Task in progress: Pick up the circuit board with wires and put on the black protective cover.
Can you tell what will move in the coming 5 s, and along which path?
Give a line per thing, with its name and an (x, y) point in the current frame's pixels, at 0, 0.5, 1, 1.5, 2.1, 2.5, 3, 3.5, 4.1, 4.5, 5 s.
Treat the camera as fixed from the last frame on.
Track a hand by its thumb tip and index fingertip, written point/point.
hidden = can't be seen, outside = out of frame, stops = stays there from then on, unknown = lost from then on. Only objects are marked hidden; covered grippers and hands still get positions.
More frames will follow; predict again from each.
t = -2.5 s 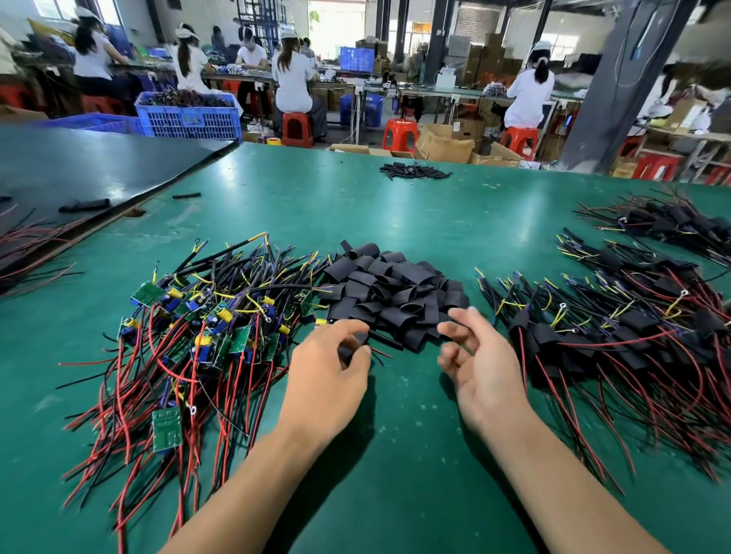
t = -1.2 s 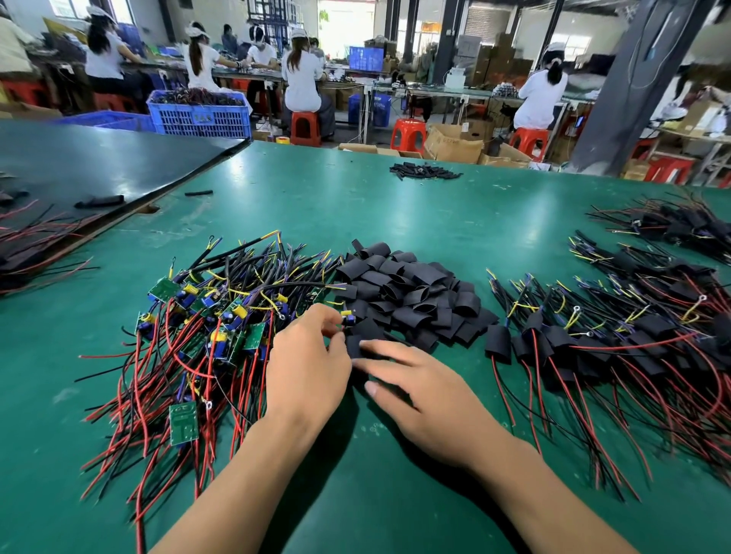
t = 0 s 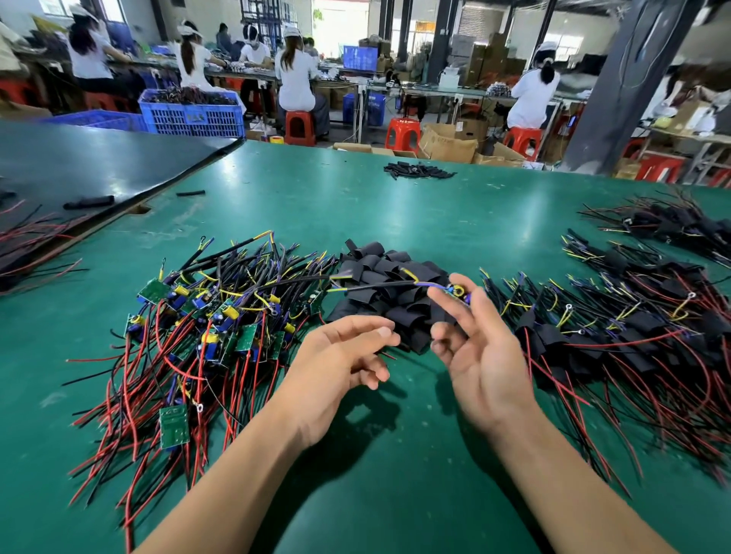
circuit board with wires: (457, 294) (396, 325) (364, 324) (339, 324) (305, 314) (294, 315) (288, 314) (289, 312) (290, 311) (289, 310) (297, 312)
black protective sleeve: hidden hidden hidden hidden (370, 372) (395, 365) (424, 332) (428, 336) (427, 337) (423, 338) (419, 332)
left hand: (387, 337)/(393, 331) (396, 333)/(402, 328) (345, 312)/(363, 311) (364, 329)/(348, 314) (331, 310)/(310, 303) (317, 311)/(298, 303) (309, 307)/(290, 301) (310, 305)/(292, 299) (312, 305)/(293, 298) (312, 304)/(291, 297) (328, 311)/(307, 304)
right hand: (470, 292)/(450, 279) (407, 322)/(392, 322) (404, 325)/(400, 336) (388, 338)/(383, 345) (361, 383)/(383, 380) (385, 370)/(397, 355) (432, 336)/(423, 318) (434, 335)/(421, 314) (432, 335)/(418, 316) (432, 333)/(418, 320) (427, 329)/(413, 312)

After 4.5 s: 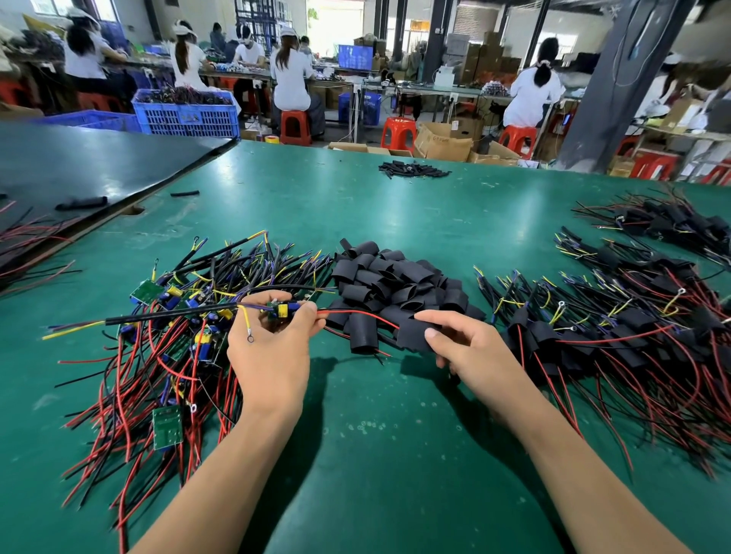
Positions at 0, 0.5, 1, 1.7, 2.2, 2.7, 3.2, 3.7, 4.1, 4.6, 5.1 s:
circuit board with wires: (283, 310) (291, 312) (346, 323) (343, 323) (369, 321) (375, 323) (374, 319) (374, 317) (372, 315) (372, 319) (379, 320)
black protective sleeve: (417, 336) (413, 330) (390, 332) (383, 322) (409, 318) (408, 322) (405, 322) (404, 317) (402, 315) (398, 319) (404, 315)
left hand: (306, 303)/(285, 297) (322, 310)/(301, 304) (360, 323)/(358, 315) (365, 321)/(360, 315) (376, 326)/(392, 329) (369, 320)/(374, 328) (363, 315)/(368, 315) (364, 314)/(369, 316) (364, 310)/(365, 321) (364, 312)/(375, 315) (372, 320)/(380, 312)
right hand: (426, 331)/(412, 318) (422, 328)/(407, 311) (402, 338)/(396, 321) (396, 349)/(389, 311) (407, 324)/(404, 320) (412, 323)/(408, 319) (408, 321)/(405, 319) (405, 320)/(405, 323) (406, 319)/(398, 321) (401, 321)/(388, 321) (413, 307)/(398, 293)

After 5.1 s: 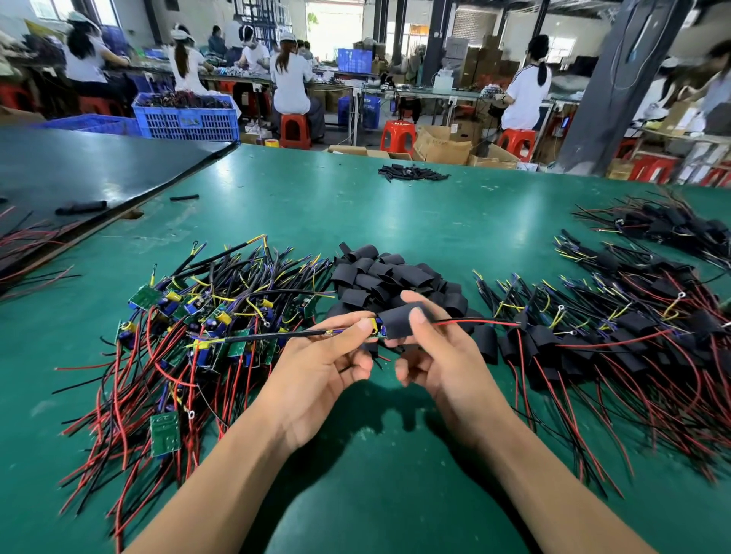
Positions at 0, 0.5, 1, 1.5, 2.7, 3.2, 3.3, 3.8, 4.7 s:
circuit board with wires: (378, 326) (374, 323) (376, 328) (386, 329) (385, 319) (388, 317) (389, 313) (379, 326) (382, 329)
black protective sleeve: (403, 321) (392, 326) (392, 328) (404, 326) (394, 319) (397, 316) (397, 314) (385, 326) (388, 329)
left hand: (371, 325)/(379, 317) (363, 319)/(367, 316) (368, 328)/(370, 321) (369, 334)/(387, 316) (364, 320)/(366, 316) (367, 325)/(371, 313) (370, 324)/(372, 310) (362, 325)/(361, 317) (367, 333)/(364, 320)
right hand: (412, 313)/(397, 298) (420, 306)/(388, 318) (416, 317)/(385, 313) (420, 314)/(396, 303) (416, 314)/(392, 311) (422, 308)/(398, 303) (423, 307)/(398, 300) (405, 317)/(392, 294) (407, 327)/(404, 327)

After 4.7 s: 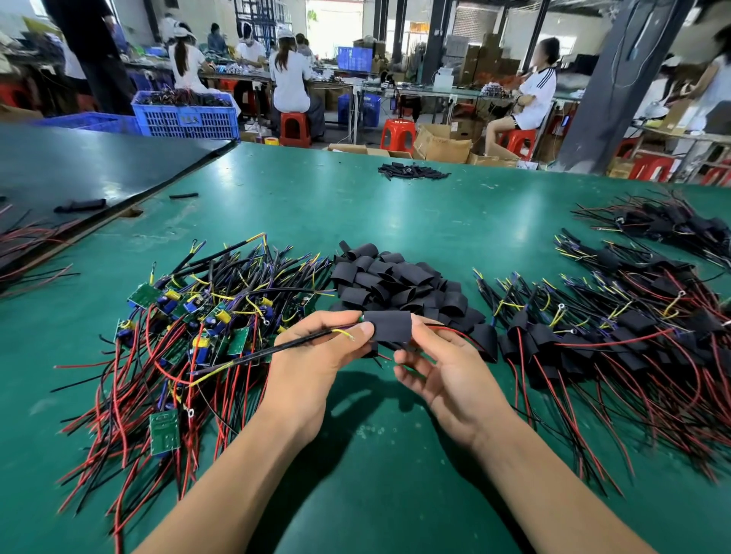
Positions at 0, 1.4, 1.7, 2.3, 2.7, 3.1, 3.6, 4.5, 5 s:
circuit board with wires: (382, 327) (387, 332) (385, 327) (385, 339) (385, 327) (382, 326) (378, 342) (413, 326) (409, 322)
black protective sleeve: (387, 327) (391, 332) (389, 327) (388, 339) (388, 327) (384, 326) (379, 342) (415, 326) (412, 322)
left hand: (367, 330)/(363, 318) (369, 338)/(374, 325) (363, 330)/(367, 319) (366, 338)/(363, 331) (359, 323)/(358, 319) (358, 322)/(353, 312) (366, 337)/(338, 331) (344, 316)/(358, 317) (340, 307)/(348, 311)
right hand: (406, 325)/(403, 325) (412, 317)/(391, 316) (414, 315)/(398, 313) (404, 327)/(389, 323) (414, 318)/(402, 314) (418, 314)/(402, 311) (389, 338)/(385, 336) (431, 314)/(420, 318) (443, 296)/(418, 319)

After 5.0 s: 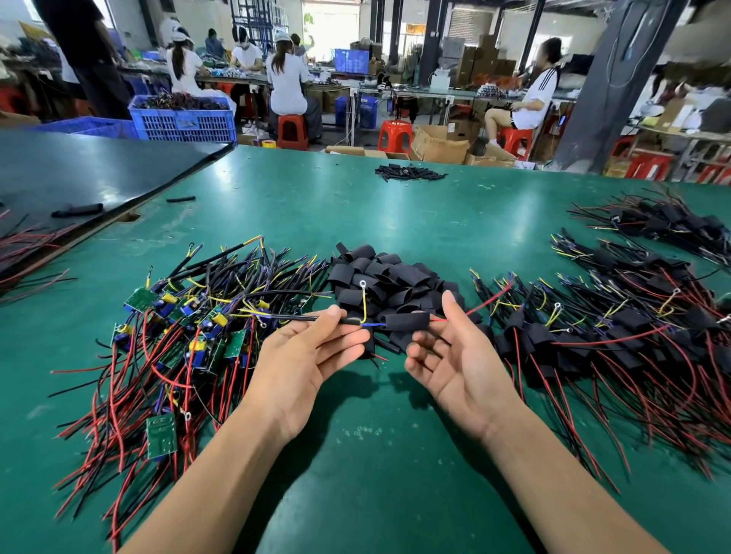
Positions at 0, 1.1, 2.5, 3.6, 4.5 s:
circuit board with wires: (405, 322) (531, 318) stops
black protective sleeve: (408, 322) (531, 318) stops
circuit board with wires: hidden hidden (297, 319) (425, 317) (336, 329)
left hand: (336, 309)/(344, 313) (343, 332)/(351, 338) (301, 350)/(315, 335) (383, 343)/(397, 346) (343, 318)/(348, 326)
right hand: (438, 296)/(414, 320) (545, 310)/(496, 309) (412, 327)/(401, 334) (432, 309)/(416, 319) (383, 350)/(368, 357)

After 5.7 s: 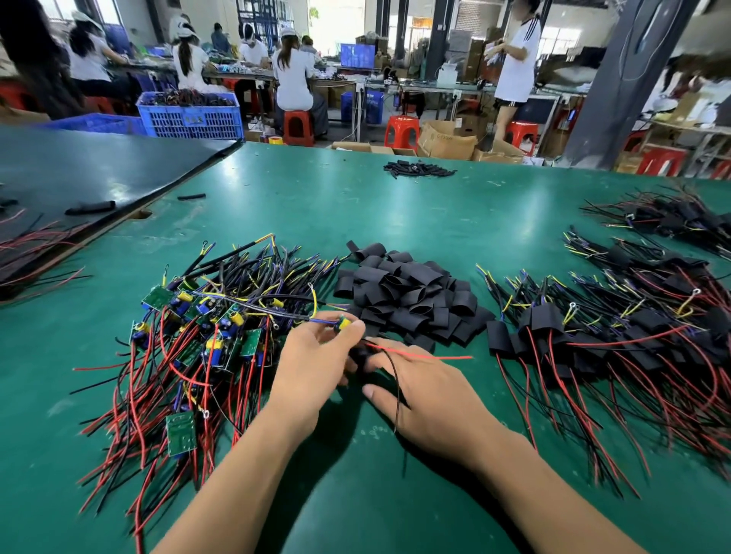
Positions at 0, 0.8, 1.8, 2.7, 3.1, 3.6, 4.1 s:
circuit board with wires: (343, 326) (338, 325) (338, 338) (301, 318) stops
black protective sleeve: (362, 355) (400, 336) (419, 341) (441, 319) (442, 321) (442, 318) (440, 323)
left hand: (357, 323)/(357, 326) (367, 326)/(353, 329) (371, 353)/(355, 332) (331, 307)/(310, 294) (329, 304)/(311, 301) stops
right hand: (367, 385)/(363, 365) (399, 346)/(415, 345) (404, 354)/(414, 328) (435, 320)/(446, 313) (435, 321)/(445, 316) (440, 317)/(446, 313) (437, 318)/(436, 317)

